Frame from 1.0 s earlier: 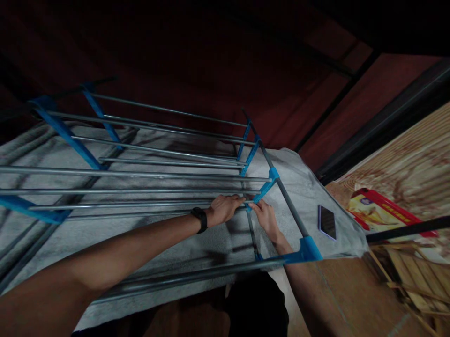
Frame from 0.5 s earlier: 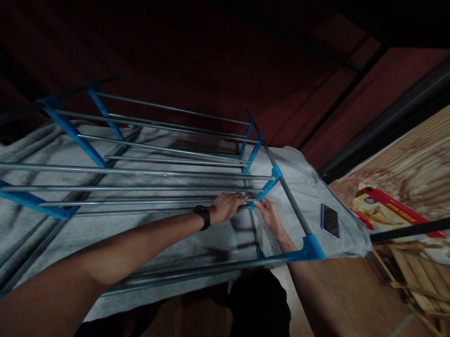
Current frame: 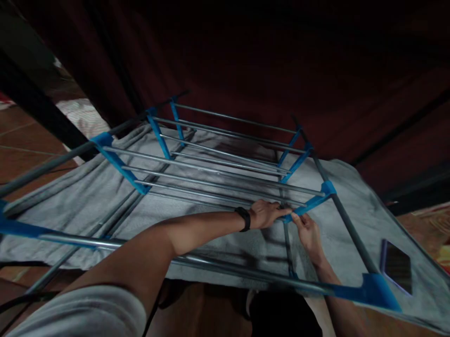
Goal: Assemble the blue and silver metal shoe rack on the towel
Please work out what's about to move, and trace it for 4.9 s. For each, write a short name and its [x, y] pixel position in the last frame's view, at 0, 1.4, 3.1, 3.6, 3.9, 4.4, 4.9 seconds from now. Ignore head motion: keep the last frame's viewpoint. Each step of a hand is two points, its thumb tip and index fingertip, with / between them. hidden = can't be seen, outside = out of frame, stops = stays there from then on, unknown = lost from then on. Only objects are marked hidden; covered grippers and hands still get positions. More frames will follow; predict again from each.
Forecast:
left hand: [277, 216]/[292, 211] [289, 214]/[296, 215] [288, 221]/[300, 209] [223, 235]/[231, 230] outside [15, 254]/[29, 251] [131, 198]/[140, 187]
right hand: [293, 214]/[291, 215] [293, 216]/[289, 214] [290, 222]/[287, 216] [302, 235]/[303, 221] unknown

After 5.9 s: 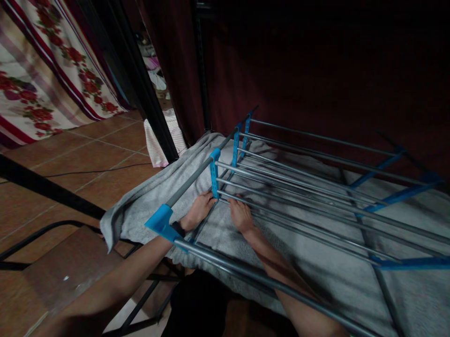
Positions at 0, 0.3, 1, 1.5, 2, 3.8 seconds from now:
blue and silver metal shoe rack: [292, 197] [293, 196] [295, 196] [298, 198] [299, 199] [301, 203]
left hand: [217, 197]/[218, 203] [219, 200]/[217, 204] [222, 202]/[219, 208] [223, 202]/[221, 207] [226, 202]/[223, 207] [224, 210]/[225, 213]
right hand: [231, 206]/[227, 203] [233, 208]/[228, 205] [235, 209]/[231, 207] [236, 210]/[232, 207] [238, 209]/[234, 206] [243, 212]/[238, 210]

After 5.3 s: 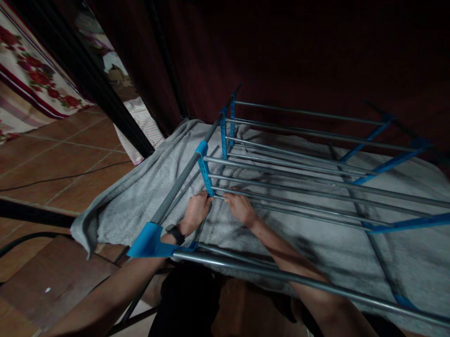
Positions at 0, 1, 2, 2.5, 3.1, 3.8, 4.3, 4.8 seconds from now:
blue and silver metal shoe rack: [284, 182] [283, 183] [283, 179] [283, 179] [284, 174] [281, 177] [275, 179] [274, 177]
right hand: [226, 200]/[222, 198] [226, 199]/[220, 197] [289, 254]/[276, 231] outside [390, 234]/[378, 227] [384, 230]/[375, 230] [377, 230]/[369, 228] [375, 229]/[366, 231]

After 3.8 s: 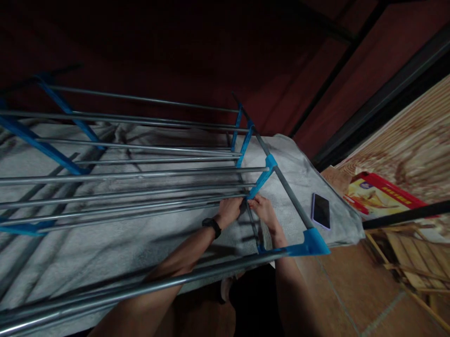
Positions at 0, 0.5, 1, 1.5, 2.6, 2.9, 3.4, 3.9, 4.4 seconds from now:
blue and silver metal shoe rack: [165, 180] [159, 183] stops
left hand: [240, 204]/[243, 205] [240, 204]/[241, 207] [238, 204]/[241, 205] [236, 206]/[242, 203] [234, 200]/[240, 196] [234, 200]/[243, 194] [235, 200]/[244, 193] [228, 213]/[231, 212] [228, 207]/[240, 202]

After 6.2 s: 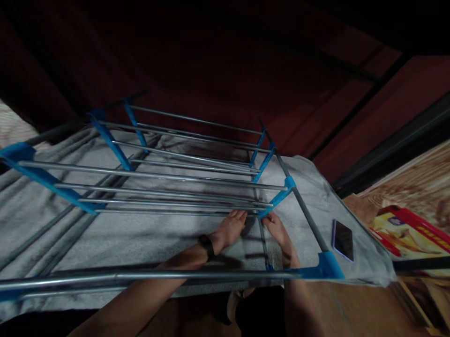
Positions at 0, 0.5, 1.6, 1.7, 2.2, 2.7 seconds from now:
left hand: [243, 226]/[248, 216] [175, 291]/[196, 268] [262, 207]/[270, 203] [261, 206]/[270, 203] [268, 202]/[270, 203] [268, 202]/[269, 203]
right hand: [264, 219]/[260, 215] [269, 209]/[266, 199] stops

